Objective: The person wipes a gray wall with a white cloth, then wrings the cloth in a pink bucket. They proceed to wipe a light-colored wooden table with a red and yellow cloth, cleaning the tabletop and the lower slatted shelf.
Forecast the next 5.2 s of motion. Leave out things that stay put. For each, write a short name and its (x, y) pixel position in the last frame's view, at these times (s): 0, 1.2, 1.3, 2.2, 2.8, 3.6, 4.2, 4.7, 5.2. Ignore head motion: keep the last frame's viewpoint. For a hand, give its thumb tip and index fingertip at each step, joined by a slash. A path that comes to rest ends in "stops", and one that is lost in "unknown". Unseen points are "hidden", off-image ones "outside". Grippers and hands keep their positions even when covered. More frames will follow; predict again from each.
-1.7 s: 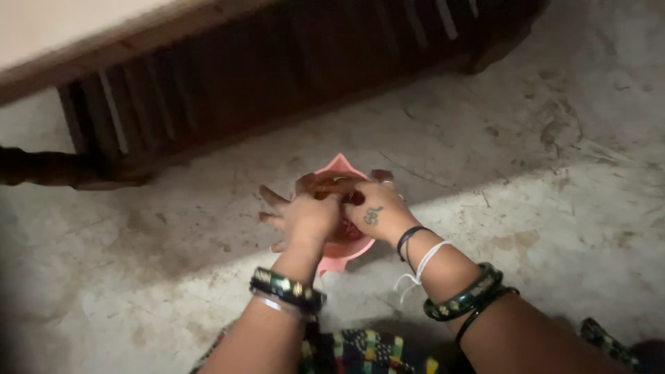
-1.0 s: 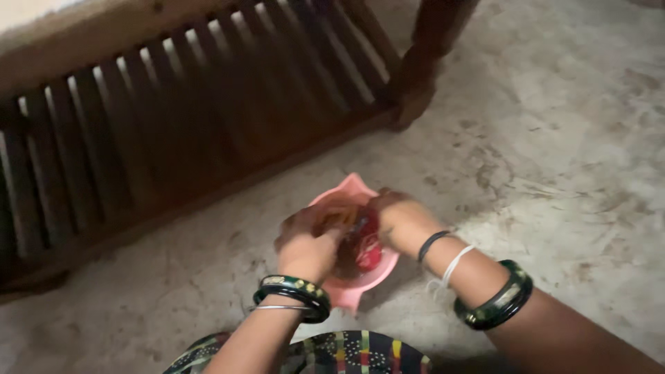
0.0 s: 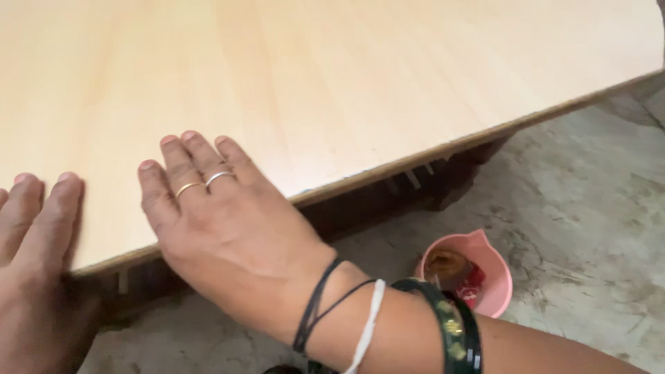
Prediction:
pink plastic mug: (465, 276) (465, 276) (465, 276) (465, 276) (465, 276) (465, 276) (440, 317) outside outside
red and yellow cloth: (455, 274) (455, 274) (455, 274) (455, 274) (455, 274) (455, 274) (455, 274) (428, 353) (420, 346)
left hand: (103, 261)/(73, 190) (65, 226)/(75, 177) (65, 226)/(65, 169) (87, 245)/(109, 219) outside outside/(461, 332) (411, 352)/(426, 329) outside/(432, 369) (406, 324)/(404, 312)
right hand: (179, 224)/(149, 158) (127, 190)/(90, 149) (117, 189)/(78, 148) (178, 226)/(128, 207) outside (450, 335)/(446, 319) (422, 346)/(425, 336) outside (395, 368)/(394, 350)

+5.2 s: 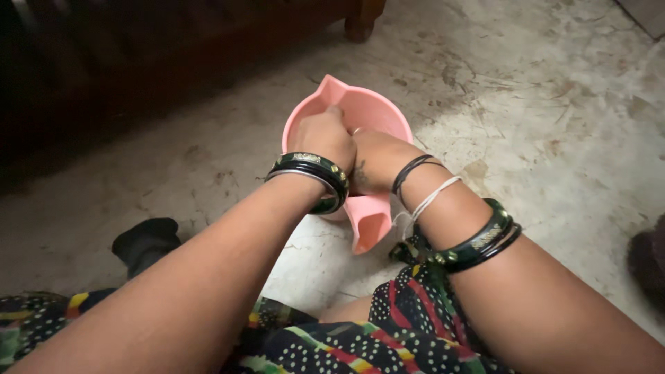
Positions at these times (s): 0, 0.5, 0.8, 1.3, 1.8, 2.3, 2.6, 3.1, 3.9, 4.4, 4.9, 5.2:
red and yellow cloth: (368, 148) (358, 151) (353, 153) (356, 132) (357, 164) (355, 138) (357, 139) (362, 135) hidden hidden hidden hidden
left hand: (343, 128)/(341, 121) (353, 115)/(348, 127) (333, 88)/(339, 124) (316, 95)/(355, 104) (328, 96)/(341, 124) (323, 97)/(342, 104) (317, 100)/(362, 108) (380, 140)/(390, 131) (371, 136)/(373, 141) (366, 135)/(370, 138) stops
right hand: (340, 186)/(338, 172) (329, 187)/(326, 175) (359, 146)/(344, 131) (370, 103)/(359, 102) (345, 117)/(331, 121) (357, 113)/(347, 108) (383, 92)/(373, 106) (368, 120)/(352, 125) (369, 139)/(356, 136) (366, 138)/(354, 142) (365, 133)/(359, 145) (360, 133)/(357, 145)

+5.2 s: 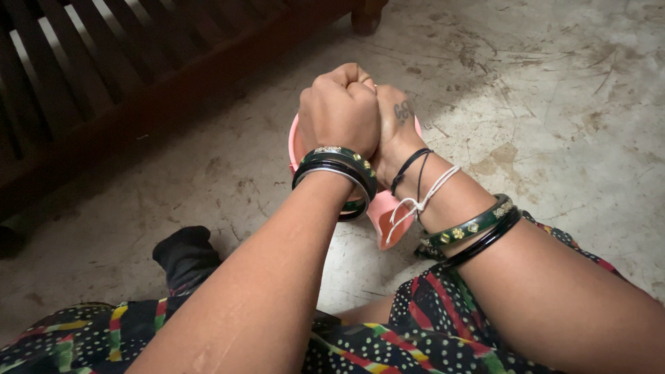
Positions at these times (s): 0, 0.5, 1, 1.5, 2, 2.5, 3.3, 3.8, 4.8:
pink plastic mug: (355, 155) (355, 155) (355, 155) (357, 138) (525, 115) outside outside hidden hidden
red and yellow cloth: hidden hidden (368, 130) (373, 125) (407, 40) outside hidden hidden hidden
left hand: (359, 82)/(367, 83) (356, 79)/(366, 80) (330, 67)/(318, 68) (306, 142)/(307, 120) (411, 129)/(405, 96) (484, 62)/(446, 47) unknown
right hand: (362, 83)/(359, 99) (364, 77)/(357, 95) (346, 78)/(328, 96) (368, 90)/(372, 77) outside outside unknown

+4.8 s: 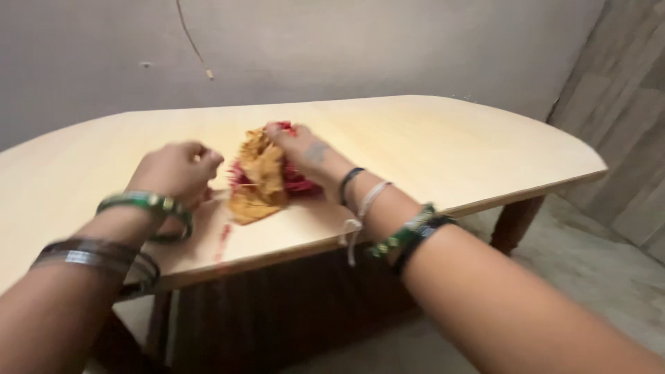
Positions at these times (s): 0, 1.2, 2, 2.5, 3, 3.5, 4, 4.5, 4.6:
red and yellow cloth: (266, 175) (263, 206) (294, 218) (307, 218) (311, 183) (276, 222) (359, 190) (333, 189) (355, 185)
left hand: (217, 157)/(211, 159) (218, 138)/(172, 126) (269, 153)/(242, 139) (265, 150)/(240, 139) (259, 163)/(241, 156) (258, 158)/(236, 158) (279, 202)/(253, 182) (281, 211)/(257, 182) (279, 215)/(260, 189)
right hand: (264, 126)/(286, 128) (221, 219)/(229, 205) (247, 208)/(244, 185) (267, 208)/(285, 191) (284, 187)/(283, 173) (253, 227)/(259, 223) (334, 189)/(342, 171) (317, 186)/(314, 168) (341, 181)/(340, 165)

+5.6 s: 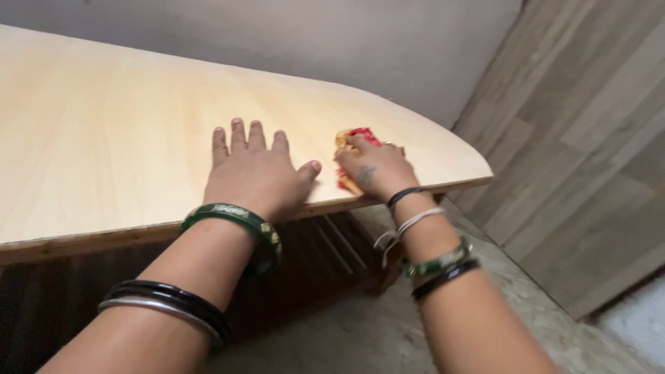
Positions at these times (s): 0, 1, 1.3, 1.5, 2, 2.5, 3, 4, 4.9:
red and yellow cloth: (359, 156) (359, 162) (380, 151) (436, 155) (429, 160) (475, 164) (462, 159) (463, 157) (234, 118)
left hand: (312, 164)/(276, 130) (311, 189)/(285, 168) (368, 167)/(357, 149) (410, 176)/(386, 157) (397, 188)/(395, 173) (420, 191)/(404, 167) (446, 177)/(430, 179) (454, 181)/(437, 163) (81, 135)/(66, 126)
right hand: (339, 159)/(342, 151) (347, 155)/(349, 127) (367, 151)/(359, 135) (431, 152)/(428, 138) (422, 158)/(413, 141) (465, 158)/(466, 156) (454, 158)/(446, 150) (448, 157)/(446, 147) (190, 118)/(204, 97)

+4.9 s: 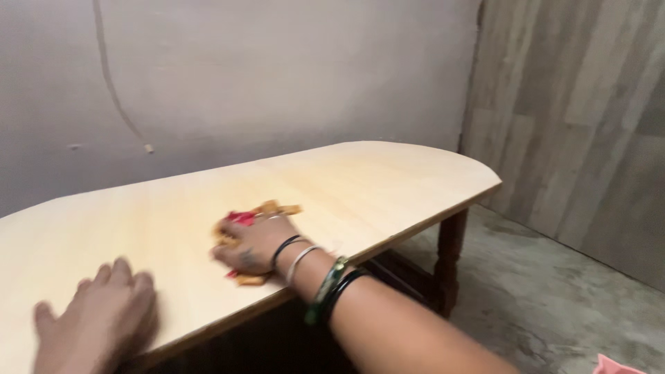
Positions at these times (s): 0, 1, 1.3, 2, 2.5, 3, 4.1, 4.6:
red and yellow cloth: (247, 235) (168, 282) (204, 282) (186, 290) (180, 253) (84, 331) (55, 346) (19, 263)
left hand: (134, 289)/(121, 283) (151, 251)/(120, 253) (150, 246)/(119, 248) (114, 242)/(97, 243) (114, 243)/(89, 240) outside outside outside
right hand: (213, 251)/(221, 225) (130, 344)/(122, 310) (166, 304)/(168, 277) (149, 311)/(153, 284) (135, 301)/(139, 285) outside/(15, 351) (16, 339)/(18, 317) (38, 304)/(39, 280)

